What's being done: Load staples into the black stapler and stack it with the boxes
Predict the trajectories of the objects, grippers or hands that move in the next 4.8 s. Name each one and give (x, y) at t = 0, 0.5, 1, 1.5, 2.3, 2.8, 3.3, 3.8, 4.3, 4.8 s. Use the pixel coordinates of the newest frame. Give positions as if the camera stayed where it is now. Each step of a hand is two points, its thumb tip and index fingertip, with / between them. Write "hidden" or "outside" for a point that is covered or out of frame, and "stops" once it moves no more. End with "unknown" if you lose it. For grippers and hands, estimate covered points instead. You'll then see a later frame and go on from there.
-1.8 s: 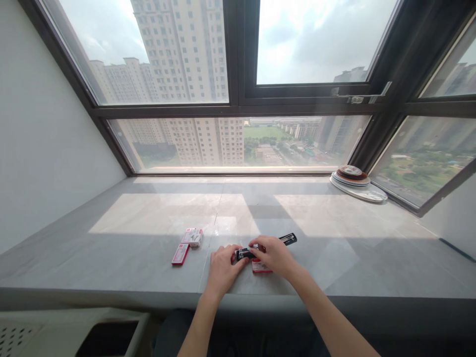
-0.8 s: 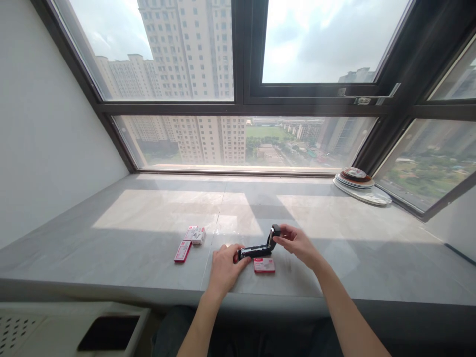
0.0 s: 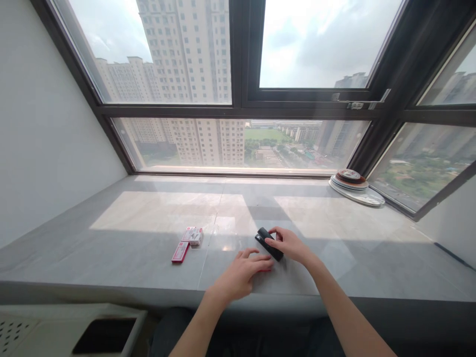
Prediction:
black stapler: (269, 244) (263, 254) (263, 254) (263, 254) (261, 254) (262, 255) (262, 254) (261, 252) (318, 239) (324, 237)
red staple box: (263, 267) (253, 260) (319, 254) stops
red staple box: (180, 253) (180, 253) (190, 257) (253, 261) (252, 264) (252, 264) (252, 264) (253, 268) (313, 250) (316, 249)
red staple box: (187, 235) (187, 235) (187, 235) (187, 235) (183, 249) (253, 259) (253, 259) (252, 258) (313, 243) (318, 243)
small white patterned box: (196, 236) (196, 236) (196, 236) (196, 236) (196, 236) (196, 236) (198, 236) (248, 240) (305, 228) (308, 230)
left hand: (250, 279)/(277, 268) (253, 274)/(258, 247) (195, 257)/(188, 246) (254, 274)/(256, 252) (182, 258)/(181, 242) (257, 274)/(259, 247) (199, 230)/(198, 231) (248, 240)/(247, 240) (306, 229)/(301, 229) (265, 235)/(267, 232)
right hand: (268, 241)/(270, 237) (264, 251)/(259, 246) (265, 251)/(262, 245) (265, 251)/(259, 247) (264, 251)/(259, 246) (264, 251)/(257, 247) (263, 277)/(272, 251) (256, 276)/(254, 252) (317, 257)/(312, 249) (316, 252)/(314, 232)

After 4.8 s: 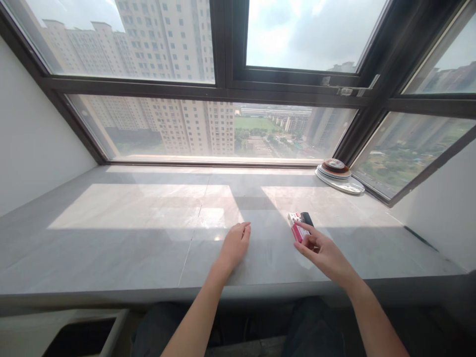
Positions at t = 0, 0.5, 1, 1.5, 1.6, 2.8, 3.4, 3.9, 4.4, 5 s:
black stapler: (307, 222) (307, 222) (307, 222) (307, 222) (307, 222) (282, 231) (252, 238) stops
red staple box: (303, 243) (303, 243) (303, 243) (303, 243) (303, 243) (274, 246) (222, 250) (218, 245) stops
red staple box: (297, 236) (297, 236) (297, 236) (297, 236) (297, 236) (273, 242) (220, 247) (183, 238) (181, 230) (181, 230)
red staple box: (301, 231) (301, 231) (301, 231) (301, 231) (301, 231) (274, 235) (221, 238) (185, 233) (167, 257) (172, 246)
small white patterned box: (295, 219) (295, 219) (295, 219) (295, 219) (295, 219) (269, 222) (224, 224) stops
left hand: (250, 226)/(253, 223) (224, 254)/(226, 234) (216, 247)/(222, 260) (214, 249)/(220, 264) (211, 250)/(219, 263) (218, 250)/(222, 236) (228, 243)/(214, 228) (189, 235)/(175, 224) (171, 257)/(158, 246) (223, 239)/(219, 228)
right hand: (300, 242)/(299, 222) (245, 250)/(247, 231) (248, 248)/(248, 251) (262, 250)/(256, 265) (263, 250)/(258, 265) (282, 226)/(277, 231) (254, 232)/(253, 231) (256, 235)/(254, 233) (255, 235)/(255, 234) (251, 245)/(257, 232)

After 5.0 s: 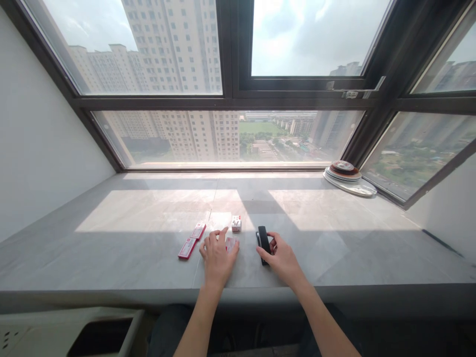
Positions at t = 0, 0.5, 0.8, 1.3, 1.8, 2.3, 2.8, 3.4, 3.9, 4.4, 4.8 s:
black stapler: (263, 244) (245, 246) (245, 244) (258, 241) (258, 241) (259, 240) (257, 241) (257, 241) (260, 242) (244, 243) (252, 241)
red staple box: (231, 245) (242, 265) (238, 263) (238, 263) (253, 262) (243, 264) (234, 262) (252, 261) (253, 260) (253, 260) (243, 260)
left hand: (235, 242)/(230, 231) (249, 275)/(250, 257) (241, 272)/(243, 254) (233, 270)/(234, 260) (236, 271)/(236, 261) (236, 269)/(238, 257) (235, 269)/(235, 259) (228, 259)/(227, 270) (242, 257)/(243, 252) (242, 257)/(242, 256) (246, 262)/(243, 262)
right hand: (262, 247)/(267, 235) (247, 250)/(241, 241) (250, 231)/(250, 229) (272, 245)/(273, 256) (265, 255)/(268, 262) (241, 244)/(241, 246) (235, 259)/(233, 261) (269, 255)/(274, 266) (282, 244)/(284, 237) (240, 245)/(243, 238) (248, 241)/(251, 238)

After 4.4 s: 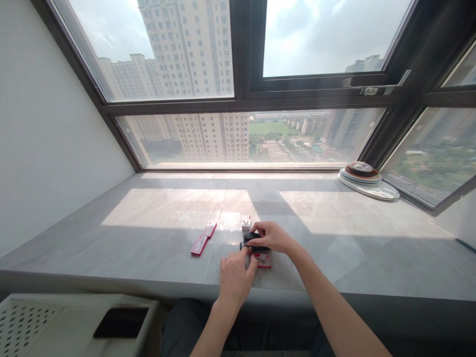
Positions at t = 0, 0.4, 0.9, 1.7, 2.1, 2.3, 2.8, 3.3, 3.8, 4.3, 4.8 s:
black stapler: (254, 243) (262, 241) (270, 245) (252, 247) (208, 241) stops
red staple box: (263, 260) (253, 259) (211, 244) hidden hidden hidden hidden (195, 247) stops
small white patterned box: (246, 223) (246, 223) (246, 223) (241, 233) (200, 228) (197, 226) (200, 229) stops
left hand: (252, 256)/(252, 256) (256, 262)/(252, 261) (216, 245)/(214, 235) (242, 246)/(244, 232) (199, 240)/(206, 230) (197, 238)/(203, 227) (207, 238)/(210, 226) (258, 252)/(257, 234) stops
right hand: (250, 244)/(253, 237) (258, 241)/(261, 238) (266, 241)/(269, 238) (253, 242)/(249, 240) (207, 243)/(209, 238) (205, 240)/(206, 236) (259, 236)/(259, 225) (267, 254)/(268, 236) (267, 253)/(270, 236) unknown

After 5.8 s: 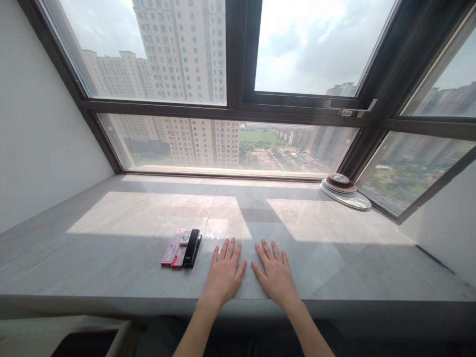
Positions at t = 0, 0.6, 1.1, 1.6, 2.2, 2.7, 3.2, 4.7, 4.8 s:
black stapler: (192, 248) (192, 248) (192, 248) (234, 246) (253, 242) (257, 242) stops
red staple box: (178, 257) (178, 257) (178, 257) (178, 257) (178, 257) (182, 255) (244, 261) (255, 265) (254, 268)
left hand: (244, 262)/(244, 244) (243, 263)/(243, 244) (236, 291)/(244, 266) (233, 280)/(239, 269) (235, 263)/(239, 248) (191, 269)/(186, 256) (243, 269)/(243, 255) (243, 256)/(242, 258) (243, 258)/(243, 259)

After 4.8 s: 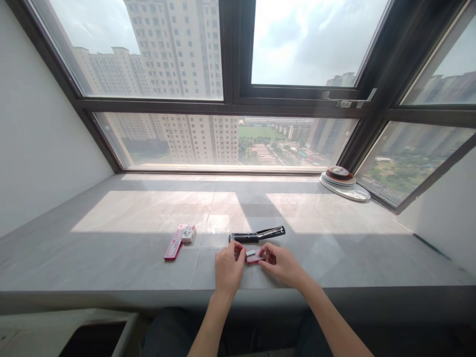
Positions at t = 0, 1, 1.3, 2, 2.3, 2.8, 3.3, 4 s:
black stapler: (257, 235) (258, 242) (258, 242) (251, 243) (242, 245) (270, 241) (252, 249) (252, 250)
red staple box: (254, 259) (252, 258) (252, 258) (252, 258) (252, 258) (248, 254) (242, 257) (240, 259)
red staple box: (173, 250) (173, 250) (173, 250) (173, 250) (173, 250) (173, 250) (173, 250) (195, 265)
silver strip of staples: (251, 253) (242, 245) (242, 245) hidden hidden hidden hidden hidden
left hand: (244, 250)/(244, 252) (239, 253)/(236, 246) (239, 253)/(236, 246) (240, 252)/(237, 247) (239, 253)/(236, 248) (240, 268)/(257, 255) (243, 272)/(248, 245) (202, 276)/(198, 252)
right hand: (263, 263)/(262, 259) (242, 245)/(241, 245) (247, 244)/(248, 243) (260, 236)/(259, 231) (247, 248)/(248, 242) (269, 236)/(270, 237) (252, 244)/(250, 245) (254, 245)/(254, 241)

